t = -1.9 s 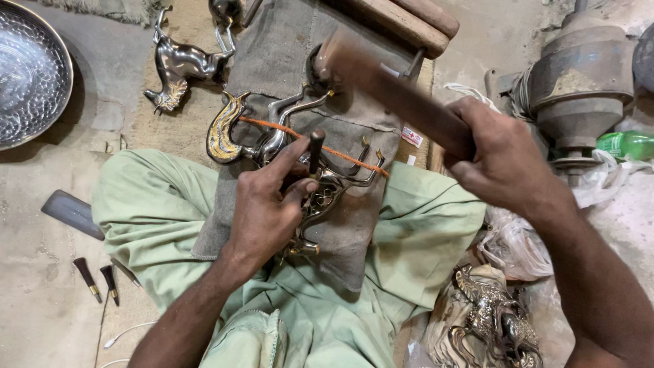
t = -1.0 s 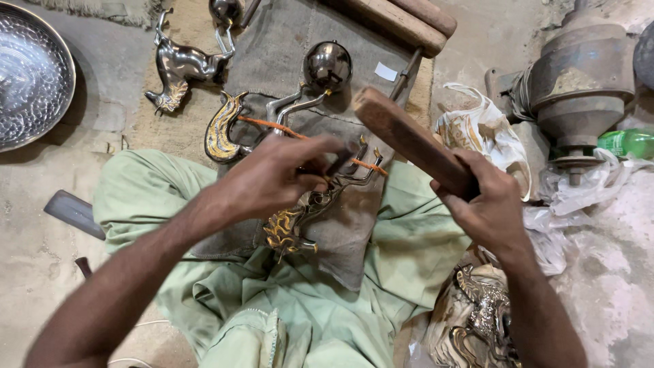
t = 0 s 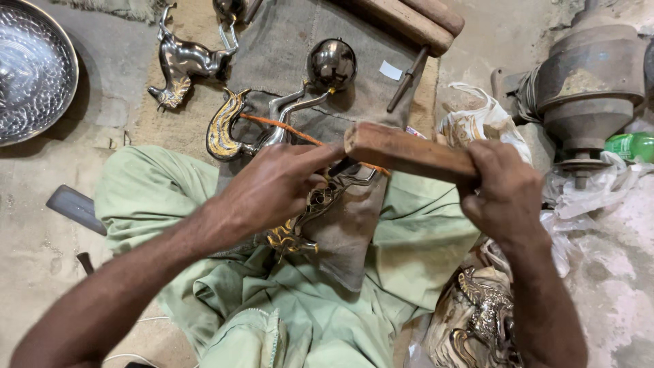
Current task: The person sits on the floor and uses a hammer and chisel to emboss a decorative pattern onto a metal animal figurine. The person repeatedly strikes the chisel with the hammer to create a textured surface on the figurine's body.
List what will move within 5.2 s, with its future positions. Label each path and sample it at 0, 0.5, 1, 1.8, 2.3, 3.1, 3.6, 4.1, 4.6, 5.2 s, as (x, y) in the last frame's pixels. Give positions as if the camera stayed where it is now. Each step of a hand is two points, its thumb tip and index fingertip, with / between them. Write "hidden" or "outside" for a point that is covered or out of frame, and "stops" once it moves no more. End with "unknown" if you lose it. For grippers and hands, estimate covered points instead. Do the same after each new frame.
wooden stick mallet: (424, 159) (419, 109) (395, 97) (429, 104) (460, 138) (432, 204) (484, 223) (486, 199) (433, 153) (413, 133)
dark-handled chisel: (338, 167) (305, 149) (281, 167) (305, 158) (336, 166) (355, 161) (367, 194) (366, 182) (343, 152) (295, 155)
left hand: (312, 183)/(355, 142) (308, 177)/(300, 135) (305, 180)/(261, 145) (307, 178)/(292, 134) (318, 187)/(339, 148) (338, 173)/(379, 142) (339, 196)/(393, 192) (338, 188)/(386, 169) (321, 175)/(346, 130) (309, 179)/(282, 137)
right hand: (464, 171)/(471, 149) (464, 119)/(456, 90) (447, 87)/(425, 60) (480, 118)/(459, 78) (461, 174)/(478, 141) (428, 231)/(449, 214) (432, 235)/(451, 230) (436, 218)/(458, 206) (441, 196)/(452, 161) (458, 156)/(450, 112)

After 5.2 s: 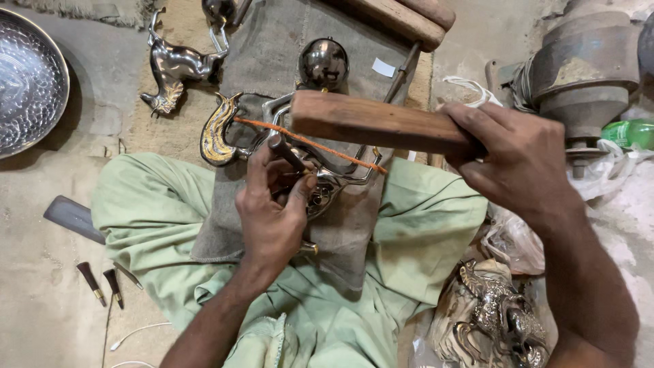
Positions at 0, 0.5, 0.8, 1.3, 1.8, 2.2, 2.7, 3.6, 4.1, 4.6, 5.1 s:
wooden stick mallet: (409, 129) (398, 54) (444, 119) (430, 145) (461, 174) (466, 213) (419, 162) (391, 94) (406, 74) (377, 78) (347, 83)
dark-handled chisel: (291, 156) (302, 150) (318, 155) (326, 160) (347, 167) (362, 188) (261, 157) (288, 164) (282, 161) (279, 172) (283, 163)
left hand: (307, 179)/(278, 138) (307, 176)/(291, 127) (315, 178)/(307, 130) (313, 181)/(321, 135) (316, 189)/(350, 146) (336, 199)/(378, 179) (286, 176)/(257, 141) (297, 185)/(281, 147) (298, 183)/(267, 145) (301, 185)/(270, 162) (302, 184)/(270, 151)
right hand: (455, 150)/(445, 106) (464, 111)/(452, 48) (490, 134)/(475, 93) (476, 167)/(476, 134) (451, 200)/(471, 180) (435, 217)/(462, 201) (424, 190)/(442, 157) (440, 94)/(423, 59) (437, 81)/(414, 55) (397, 73)/(378, 45) (410, 75)/(391, 49)

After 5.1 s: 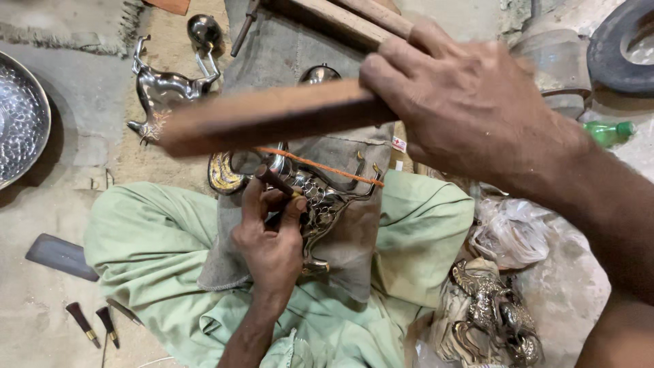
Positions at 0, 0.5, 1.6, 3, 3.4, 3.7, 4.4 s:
wooden stick mallet: (342, 105) (368, 107) (417, 245) (396, 111) (328, 123) (424, 111) (420, 175)
dark-handled chisel: (279, 183) (286, 180) (348, 232) (289, 200) (284, 201) (292, 192) (335, 175)
left hand: (300, 202)/(265, 172) (298, 199)/(276, 164) (295, 233)/(358, 216) (312, 204)/(283, 195) (309, 203)/(270, 187) (308, 202)/(286, 180) (309, 202)/(336, 159)
right hand: (401, 96)/(383, 73) (443, 129)/(417, 86) (427, 210)/(444, 210) (394, 115)/(376, 91) (397, 112)/(375, 73) (426, 112)/(415, 88) (447, 195)/(446, 168)

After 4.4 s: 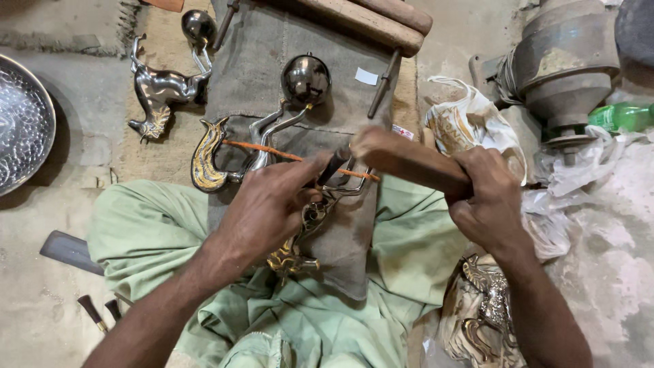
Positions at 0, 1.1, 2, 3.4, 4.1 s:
wooden stick mallet: (424, 167) (316, 87) (400, 93) (436, 258) (435, 174)
dark-handled chisel: (331, 169) (271, 180) (305, 155) (363, 221) (291, 163)
left hand: (305, 197)/(331, 153) (300, 187)/(255, 165) (307, 182)/(296, 134) (329, 214)/(375, 212) (311, 182)/(283, 136)
right hand: (453, 187)/(452, 159) (401, 109)/(380, 49) (461, 140)/(452, 92) (408, 259)/(438, 249) (424, 215)/(453, 179)

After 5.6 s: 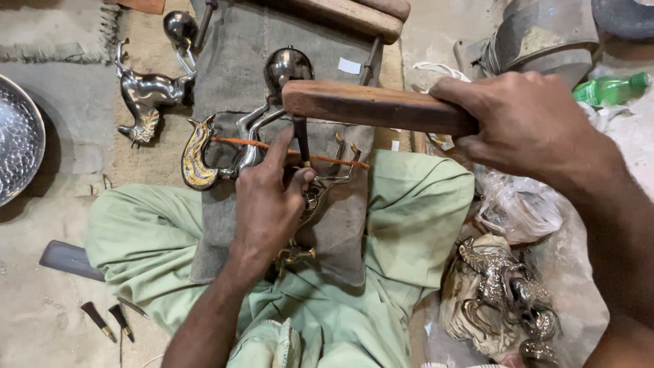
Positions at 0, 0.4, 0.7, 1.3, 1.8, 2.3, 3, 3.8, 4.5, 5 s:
wooden stick mallet: (409, 110) (433, 110) (422, 185) (424, 239) (454, 292) (456, 238) (472, 209) (437, 156) (372, 59) (382, 77)
dark-handled chisel: (302, 143) (328, 159) (345, 178) (362, 207) (359, 226) (368, 203) (362, 183) (302, 153) (286, 155) (281, 161)
left hand: (307, 172)/(295, 126) (300, 185)/(321, 140) (307, 193)/(356, 158) (333, 205)/(384, 199) (331, 212)/(371, 221) (338, 208)/(394, 198) (328, 190)/(369, 174) (313, 179)/(305, 135) (292, 180)/(271, 139) (303, 178)/(266, 142)
right hand: (460, 139)/(443, 97) (443, 166)/(452, 125) (439, 216)/(457, 189) (411, 251)/(438, 242) (410, 247)/(430, 243) (416, 246)/(441, 242) (425, 231)/(447, 222) (432, 194)/(453, 158) (444, 101)/(418, 51) (438, 86)/(443, 57)

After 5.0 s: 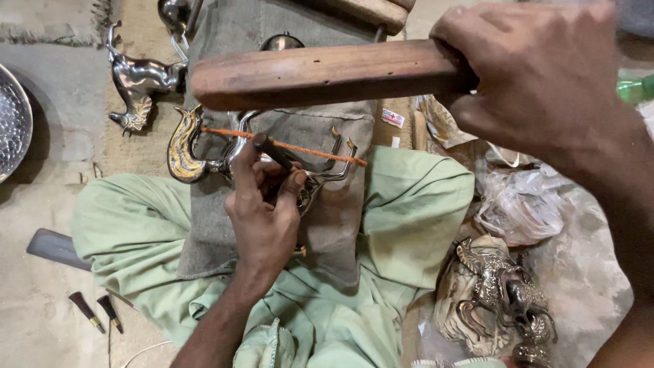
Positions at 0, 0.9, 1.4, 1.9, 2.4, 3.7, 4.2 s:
wooden stick mallet: (383, 70) (424, 124) (509, 142) (419, 219) (439, 282) (413, 95) (392, 100)
dark-handled chisel: (276, 154) (314, 145) (340, 166) (356, 189) (353, 216) (304, 141) (299, 156)
left hand: (299, 172)/(261, 134) (299, 171)/(308, 120) (306, 181)/(349, 144) (317, 187)/(372, 175) (321, 200)/(371, 209) (297, 172)/(303, 122) (297, 178)/(296, 137)
right hand: (441, 81)/(447, 49) (472, 152)/(463, 113) (440, 197)/(453, 188) (411, 246)/(439, 227) (398, 259)/(428, 245) (431, 161)/(451, 125) (419, 153)/(447, 105)

